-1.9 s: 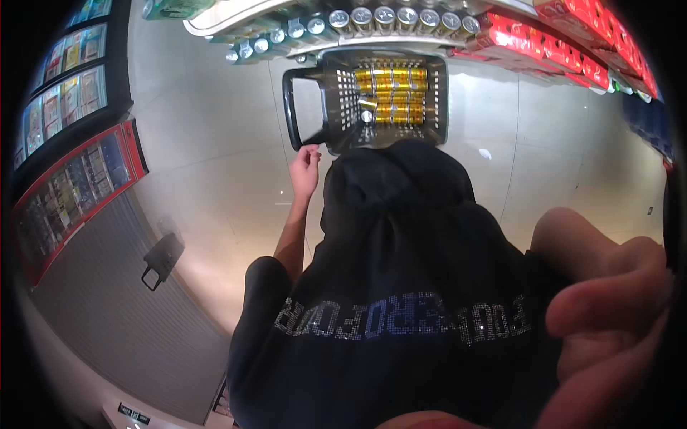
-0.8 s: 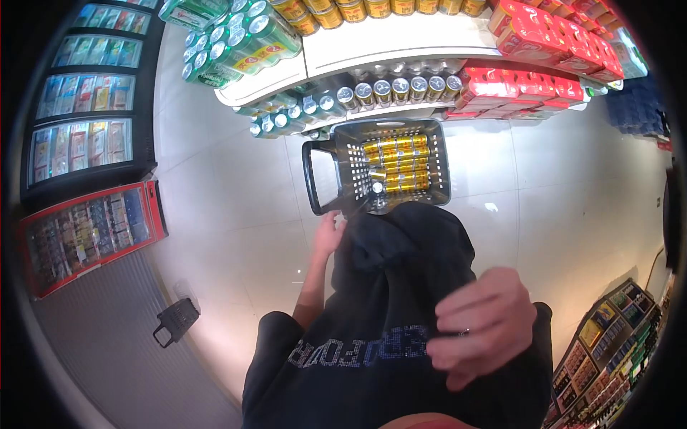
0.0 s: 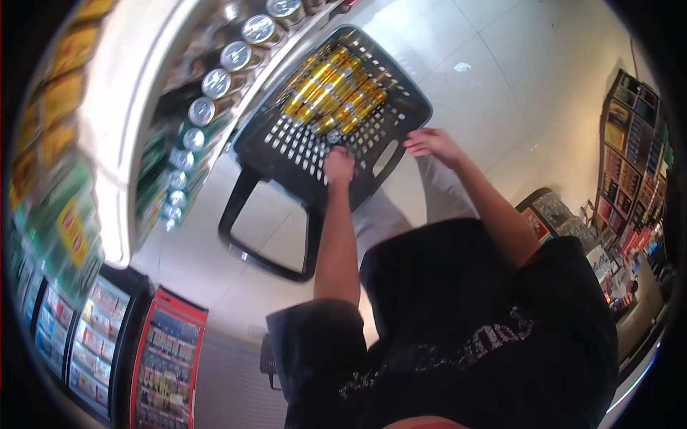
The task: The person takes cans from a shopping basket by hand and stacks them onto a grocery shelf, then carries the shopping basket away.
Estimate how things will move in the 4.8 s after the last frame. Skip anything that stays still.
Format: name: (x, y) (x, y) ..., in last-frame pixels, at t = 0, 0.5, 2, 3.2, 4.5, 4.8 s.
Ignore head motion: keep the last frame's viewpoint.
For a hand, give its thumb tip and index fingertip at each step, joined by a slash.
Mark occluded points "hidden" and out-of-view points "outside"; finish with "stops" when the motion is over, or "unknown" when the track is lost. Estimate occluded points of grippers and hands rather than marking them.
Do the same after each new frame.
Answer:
stack of gold cans: hidden (336, 79) hidden (73, 191) hidden hidden
left hand: (350, 155)/(343, 150) (338, 98)/(321, 86) (54, 173)/(51, 209) (110, 201)/(98, 201) (325, 96)/(304, 83) (319, 89)/(305, 78)
right hand: (415, 134)/(408, 136) (336, 67)/(342, 75) unknown

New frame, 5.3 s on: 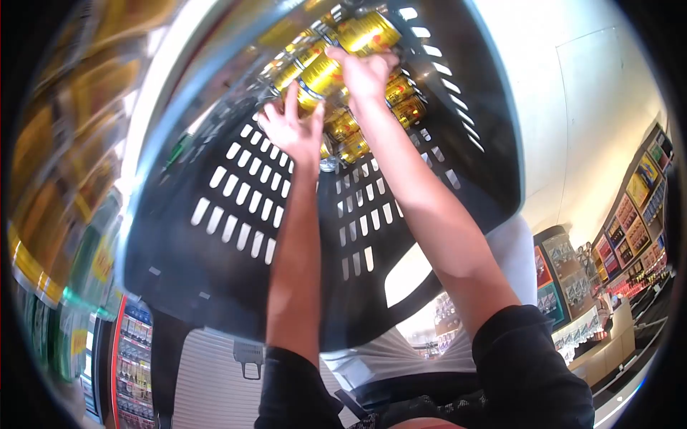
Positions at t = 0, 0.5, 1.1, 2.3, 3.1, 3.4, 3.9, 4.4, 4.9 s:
stack of gold cans: hidden hidden hidden hidden hidden hidden (357, 94) (355, 81) (450, 180)

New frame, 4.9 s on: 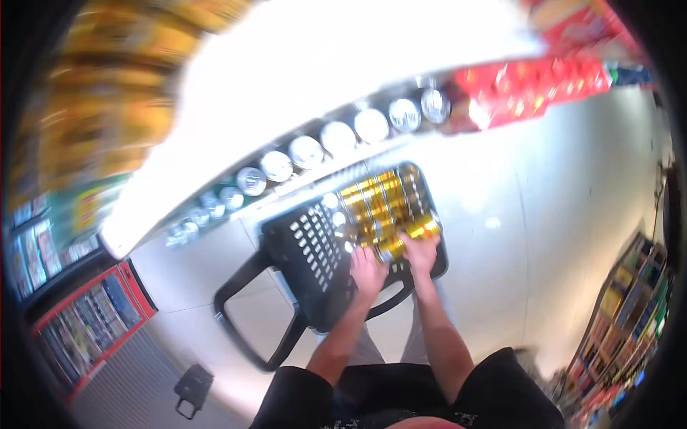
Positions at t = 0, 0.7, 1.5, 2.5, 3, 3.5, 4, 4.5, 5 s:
stack of gold cans: (408, 238) hidden (79, 59) hidden hidden (86, 70) stops
stack of gold cans: hidden hidden hidden hidden (379, 190) (410, 254) hidden outside outside
left hand: (383, 260)/(372, 250) (124, 123)/(84, 171) (175, 131)/(172, 91) (363, 229)/(357, 217) (366, 206)/(360, 190) (383, 271)/(372, 252) (361, 100)/(118, 80) (250, 58)/(118, 92) (271, 64)/(234, 38)

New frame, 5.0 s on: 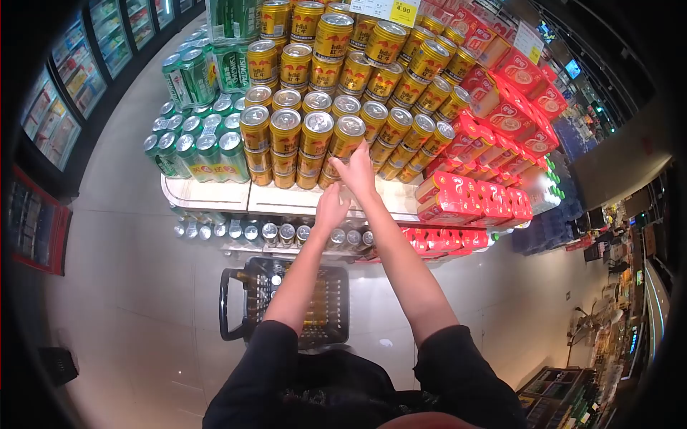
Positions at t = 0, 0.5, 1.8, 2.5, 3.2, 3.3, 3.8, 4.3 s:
stack of gold cans: hidden hidden (310, 319) (311, 318) (343, 281) (361, 265) (377, 166) (377, 166)
left hand: (347, 198)/(343, 186) (288, 279)/(286, 278) (296, 321)/(300, 312) (296, 321)/(301, 310) (327, 302)/(320, 285) (341, 288)/(332, 269) (366, 199)/(349, 180) (381, 208)/(372, 196)
right hand: (332, 161)/(359, 135) (343, 276)/(343, 279) (312, 314)/(313, 323) (313, 312)/(313, 321) (337, 275)/(354, 284) (351, 259)/(373, 267) (363, 166)/(397, 163) (364, 174)/(393, 159)

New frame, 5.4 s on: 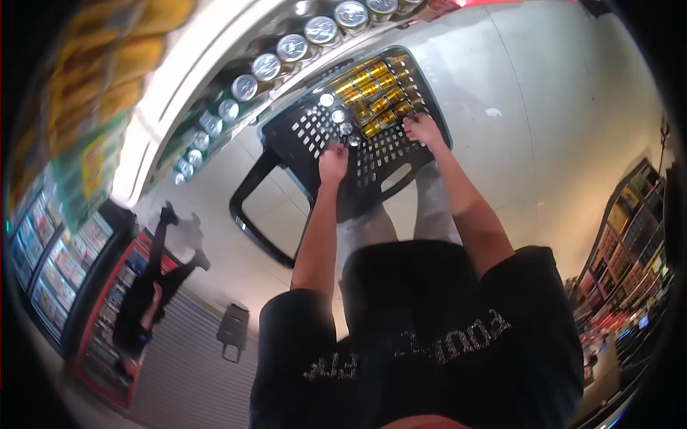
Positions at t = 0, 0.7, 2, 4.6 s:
single gold can: (360, 112) (360, 111) (351, 100) (351, 100)
left hand: (347, 149)/(342, 147) (365, 109)/(360, 115) (373, 120)/(365, 106) unknown
right hand: (402, 115)/(405, 122) (389, 104)/(393, 108) (377, 97)/(382, 103) unknown

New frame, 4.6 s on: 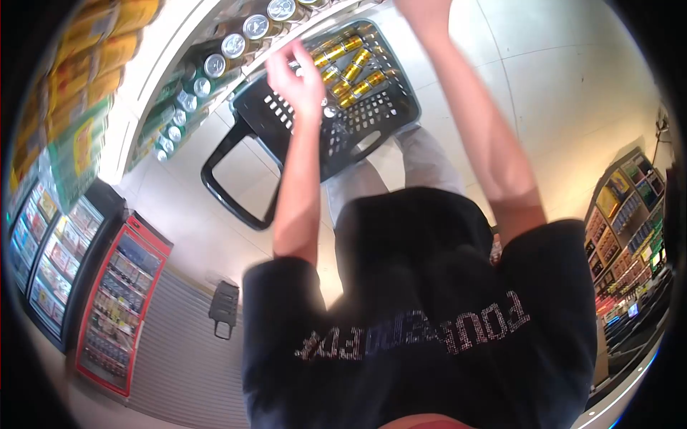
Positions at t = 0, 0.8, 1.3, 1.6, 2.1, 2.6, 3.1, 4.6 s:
stack of gold cans: (350, 73) (352, 70) (354, 71) (380, 69) hidden hidden hidden hidden

